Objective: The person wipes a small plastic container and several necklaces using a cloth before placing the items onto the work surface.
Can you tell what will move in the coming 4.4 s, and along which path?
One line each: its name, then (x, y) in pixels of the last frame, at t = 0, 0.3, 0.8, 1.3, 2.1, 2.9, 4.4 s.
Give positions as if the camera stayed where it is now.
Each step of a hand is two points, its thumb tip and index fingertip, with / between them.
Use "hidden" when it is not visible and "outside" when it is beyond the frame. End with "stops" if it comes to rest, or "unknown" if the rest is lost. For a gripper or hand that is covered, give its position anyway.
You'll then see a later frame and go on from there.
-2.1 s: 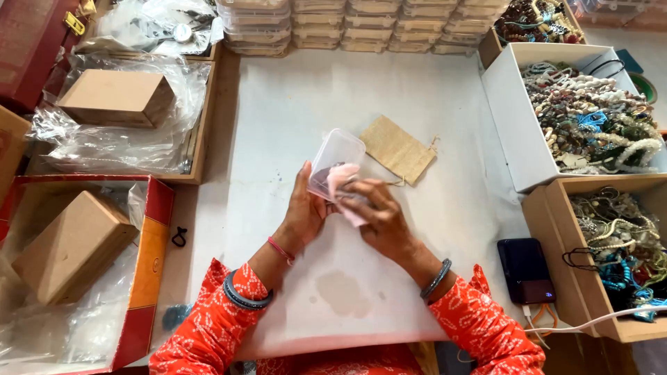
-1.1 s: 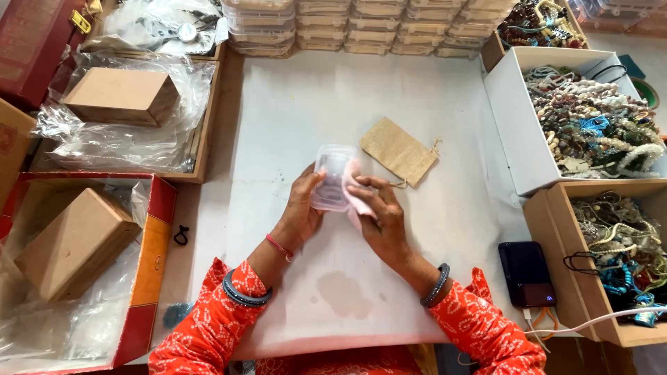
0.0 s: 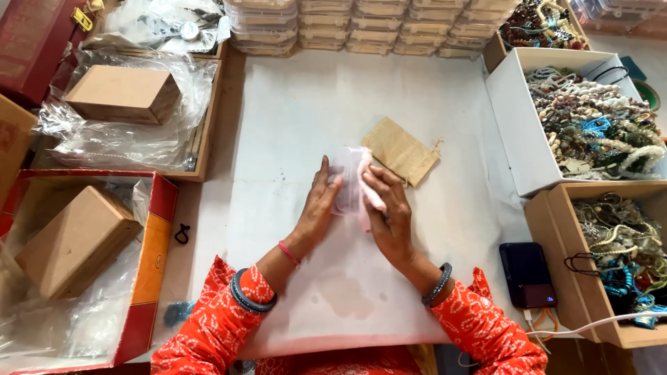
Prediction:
small clear plastic container with hinged lid: (349, 181) (353, 190) (339, 183) (353, 205) (346, 200) (329, 190) (336, 179)
pink cloth: (368, 191) (368, 192) (357, 196) (382, 195) (376, 202) (364, 218) (373, 182)
left hand: (337, 177)/(326, 157) (352, 192)/(363, 181) (329, 174)/(353, 173) (351, 194)/(368, 196) (340, 184)/(349, 179) (318, 172)/(315, 151) (323, 173)/(321, 161)
right hand: (370, 199)/(365, 175) (374, 194)/(367, 172) (363, 205)/(353, 180) (387, 184)/(377, 166) (379, 181)/(375, 167) (351, 204)/(348, 195) (351, 199)/(370, 162)

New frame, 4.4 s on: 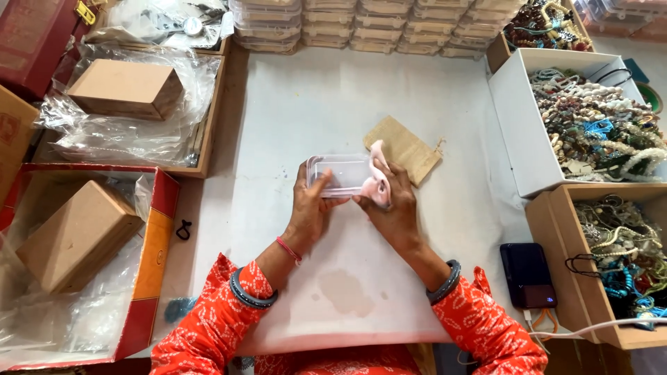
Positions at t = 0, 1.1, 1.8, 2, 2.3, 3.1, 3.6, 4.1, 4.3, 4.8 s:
small clear plastic container with hinged lid: (340, 176) (340, 162) (331, 161) (319, 158) (320, 160) (351, 177) (360, 188) (378, 164) (375, 175) (343, 178)
pink cloth: (378, 179) (357, 189) (362, 189) (344, 200) (359, 184) (481, 140) (491, 183) stops
left hand: (328, 170)/(325, 158) (324, 168)/(334, 155) (334, 174)/(327, 166) (329, 172)/(322, 160) (330, 174)/(325, 166) (336, 170)/(321, 147) (333, 171)/(339, 163) (341, 178)/(339, 160) (328, 167)/(318, 147) (318, 158)/(322, 166)
right hand: (354, 197)/(375, 159) (357, 208)/(355, 183) (349, 206)/(365, 170) (342, 224)/(339, 189) (367, 209)/(363, 184) (465, 150)/(472, 136) (345, 217)/(372, 165) (414, 163)/(395, 157) (412, 163)/(394, 161) (428, 152)/(442, 143)

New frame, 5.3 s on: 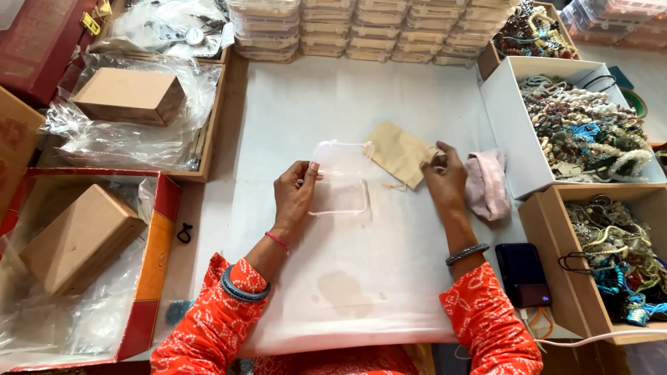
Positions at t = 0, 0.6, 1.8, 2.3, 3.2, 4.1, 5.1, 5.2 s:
small clear plastic container with hinged lid: (340, 184) (340, 185) (346, 183) (354, 186) (353, 186) (356, 178) stops
beige drawstring pouch: (401, 153) (431, 166) (408, 165) (340, 199) (341, 197) (348, 192) stops
left hand: (316, 163)/(318, 169) (317, 164)/(320, 172) (323, 165)/(321, 161) (325, 170)/(326, 159) (330, 178)/(324, 162) (357, 204)/(352, 198) (358, 210)/(361, 196) (358, 211)/(360, 197)
right hand: (422, 164)/(436, 143) (446, 154)/(458, 139) (427, 163)/(429, 148) (358, 186)/(351, 177) (355, 194)/(356, 178) (363, 188)/(360, 180) (386, 184)/(388, 180) (379, 193)/(370, 185)

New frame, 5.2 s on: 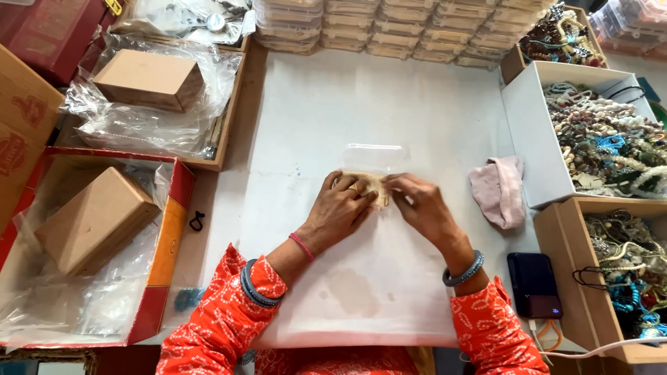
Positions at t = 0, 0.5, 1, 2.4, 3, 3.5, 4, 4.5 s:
left hand: (371, 208)/(374, 195) (374, 208)/(371, 193) (357, 195)/(341, 199) (370, 202)/(368, 189) (376, 206)/(370, 186) (376, 216)/(374, 188) (370, 216)/(375, 188) (360, 186)/(358, 173)
right hand: (394, 192)/(385, 184) (380, 194)/(377, 184) (379, 194)/(377, 187) (381, 193)/(378, 183) (382, 195)/(376, 186) (389, 187)/(385, 180) (407, 169)/(390, 162) (374, 199)/(375, 176)

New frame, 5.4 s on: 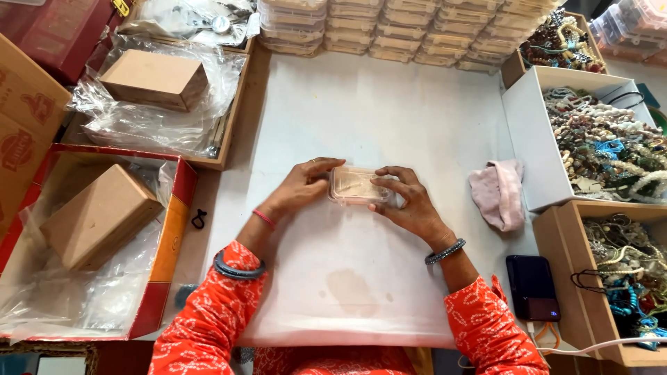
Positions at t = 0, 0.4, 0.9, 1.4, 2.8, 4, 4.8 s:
small clear plastic container with hinged lid: (359, 185) (364, 182) (367, 181) (366, 182) (370, 175) (368, 171) (390, 171)
beige drawstring pouch: (357, 185) (362, 182) (365, 181) (365, 182) (368, 175) (367, 171) (389, 170)
left hand: (326, 182)/(339, 164) (345, 204)/(349, 157) (349, 203)/(347, 166) (356, 208)/(348, 169) (356, 202)/(351, 159) (351, 185)/(338, 155) (351, 196)/(348, 165)
right hand: (370, 208)/(371, 181) (374, 199)/(373, 178) (376, 198)/(369, 183) (372, 202)/(368, 185) (391, 176)/(400, 160) (397, 170)/(395, 164) (426, 162)/(431, 158)

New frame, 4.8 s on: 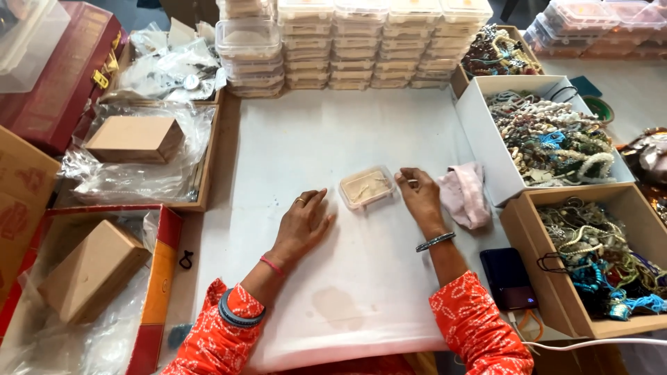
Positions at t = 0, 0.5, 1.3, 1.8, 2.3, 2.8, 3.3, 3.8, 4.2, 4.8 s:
small clear plastic container with hinged lid: (367, 187) (367, 187) (367, 187) (364, 192) (366, 200) (374, 167) outside outside outside outside
beige drawstring pouch: (366, 187) (366, 187) (366, 187) (363, 191) (365, 200) (374, 167) outside outside outside outside
left hand: (331, 217)/(324, 189) (330, 218)/(326, 191) (330, 214)/(327, 192) (362, 217)/(344, 172) (356, 219)/(346, 173) (350, 199)/(319, 159) (333, 187)/(324, 169) (332, 190)/(329, 176) (332, 190)/(330, 176) (333, 191)/(333, 181)
right hand: (398, 175)/(403, 170) (417, 208)/(416, 205) (410, 206)/(410, 203) (391, 219)/(391, 215) (399, 206)/(402, 197) (403, 170)/(401, 169) outside outside outside outside

